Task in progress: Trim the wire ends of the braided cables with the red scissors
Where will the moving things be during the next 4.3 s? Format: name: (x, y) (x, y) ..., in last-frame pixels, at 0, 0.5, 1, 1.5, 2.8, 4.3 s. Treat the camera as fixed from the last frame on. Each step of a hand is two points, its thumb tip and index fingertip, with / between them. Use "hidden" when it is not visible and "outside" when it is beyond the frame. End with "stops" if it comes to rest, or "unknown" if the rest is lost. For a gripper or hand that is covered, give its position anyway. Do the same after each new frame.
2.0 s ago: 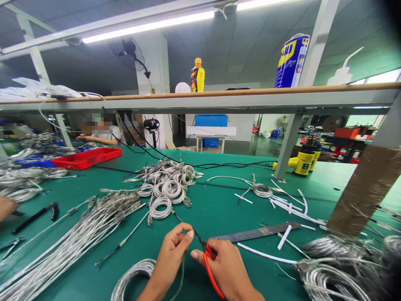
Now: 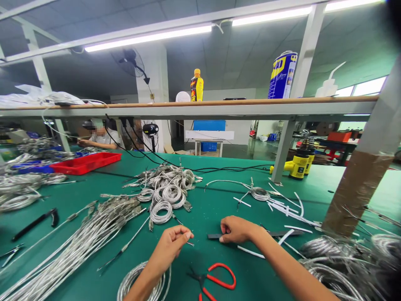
steel ruler: (257, 235) (250, 226) (246, 230) stops
left hand: (193, 231)/(193, 238) (193, 230)/(193, 238) (195, 233)/(196, 241) (200, 241)/(201, 250) (198, 235)/(201, 248) (199, 236)/(196, 250)
right hand: (223, 239)/(224, 234) (218, 222)/(217, 224) (206, 220)/(211, 230) (207, 221)/(216, 240) stops

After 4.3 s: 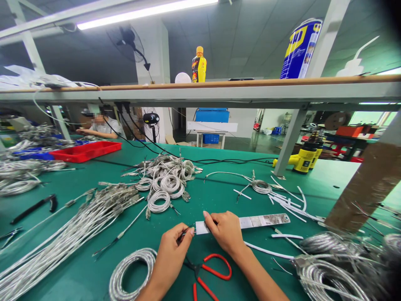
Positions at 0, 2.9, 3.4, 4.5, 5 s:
steel ruler: (244, 222) (252, 230) stops
coiled silver braided cable: (135, 275) (73, 249) stops
right hand: (206, 212)/(212, 229) (213, 220)/(214, 224) (210, 220)/(211, 225) outside outside

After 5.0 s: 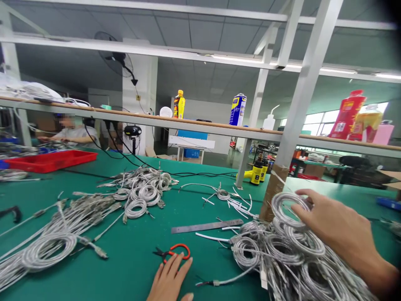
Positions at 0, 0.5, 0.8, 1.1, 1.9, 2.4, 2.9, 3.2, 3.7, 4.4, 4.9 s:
red-handled scissors: (174, 253) (151, 251) (135, 240) stops
coiled silver braided cable: (291, 209) (192, 210) (159, 227) (142, 230) (137, 241) (133, 244) stops
left hand: (191, 283)/(192, 255) (148, 258)/(162, 245) (155, 220)/(162, 221) (140, 229)/(143, 235) (178, 230)/(176, 236) (173, 231)/(177, 235) (176, 227)/(178, 235) (173, 222)/(174, 227) (176, 220)/(177, 224) (177, 222)/(176, 233) (176, 223)/(176, 234)
right hand: (294, 204)/(295, 195) (197, 204)/(198, 208) (165, 222)/(169, 226) (174, 220)/(169, 225) (178, 223)/(171, 233) (177, 221)/(174, 222) (179, 221)/(176, 228) (169, 229)/(167, 224) (167, 231)/(165, 232) (177, 223)/(176, 225) (177, 221)/(176, 224)

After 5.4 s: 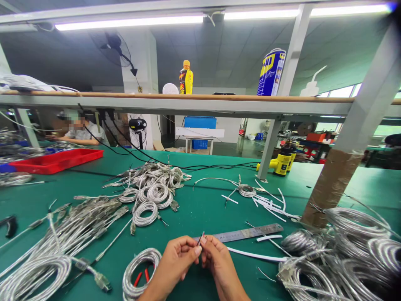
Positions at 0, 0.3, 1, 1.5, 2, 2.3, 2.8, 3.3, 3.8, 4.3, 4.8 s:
left hand: (201, 245)/(200, 252) (203, 243)/(203, 253) (196, 238)/(198, 243) (197, 238)/(200, 241) (198, 239)/(200, 242) (197, 237)/(199, 241) (191, 231)/(194, 235) (193, 233)/(196, 240) (199, 239)/(199, 247) (194, 235)/(196, 240) (193, 236)/(194, 239)
right hand: (202, 236)/(200, 245) (206, 232)/(205, 235) (184, 251)/(178, 255) (178, 262)/(180, 268) (179, 262)/(183, 266) (178, 267)/(179, 260) (174, 283)/(176, 279) (197, 237)/(190, 241) (200, 234)/(198, 242) (199, 235)/(198, 239) (178, 258)/(183, 260)

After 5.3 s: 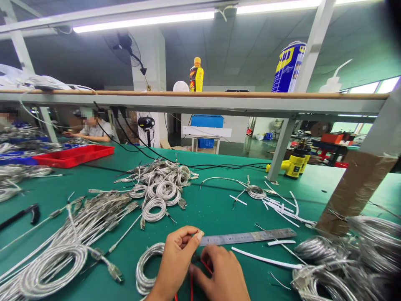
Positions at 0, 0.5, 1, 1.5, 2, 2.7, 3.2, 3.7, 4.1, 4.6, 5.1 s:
red-handled scissors: (199, 272) (205, 269) (213, 256) (214, 261) (214, 261) (213, 261) (218, 283) stops
steel ruler: (249, 237) (249, 237) (249, 237) (249, 237) (249, 237) (249, 237) (249, 238) (248, 236) (246, 224) (249, 218) (247, 217)
left hand: (203, 233)/(204, 238) (202, 229)/(201, 235) (200, 227)/(199, 233) (198, 228)/(199, 233) (199, 229)/(198, 233) (197, 226)/(196, 231) (198, 227)/(196, 233) (200, 228)/(197, 236) (198, 228)/(195, 237) (201, 232)/(198, 241) (203, 238)/(199, 246)
right hand: (198, 266)/(201, 263) (219, 268)/(212, 259) (202, 249)/(210, 253) (203, 254)/(213, 258) (201, 252)/(217, 259) (206, 256)/(215, 263) (225, 244)/(222, 234) (221, 231)/(224, 234) (216, 209)/(219, 225) (219, 209)/(224, 225) (219, 212)/(225, 227)

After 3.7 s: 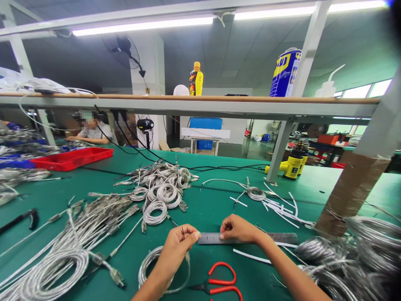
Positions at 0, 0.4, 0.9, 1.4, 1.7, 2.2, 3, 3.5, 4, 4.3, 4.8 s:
steel ruler: (249, 238) (248, 226) (250, 220) (248, 219) (249, 218) (250, 218) (253, 219) (251, 218) (251, 218) (252, 217) (244, 234)
left hand: (202, 230)/(200, 238) (200, 231)/(197, 239) (204, 235)/(200, 244) (205, 241)/(202, 249) (205, 241)/(202, 249) (207, 241)/(202, 250) (208, 240)/(207, 249) (208, 240)/(208, 250) (209, 241)/(209, 252) (209, 241)/(209, 251) (206, 236)/(206, 239)
right hand: (222, 234)/(225, 237) (217, 212)/(221, 227) (221, 212)/(226, 227) (220, 214)/(227, 229) (221, 214)/(227, 228) (221, 213)/(227, 226) (224, 212)/(231, 226) (224, 213)/(230, 227) (224, 214)/(230, 229) (224, 214)/(230, 229) (210, 230)/(209, 235)

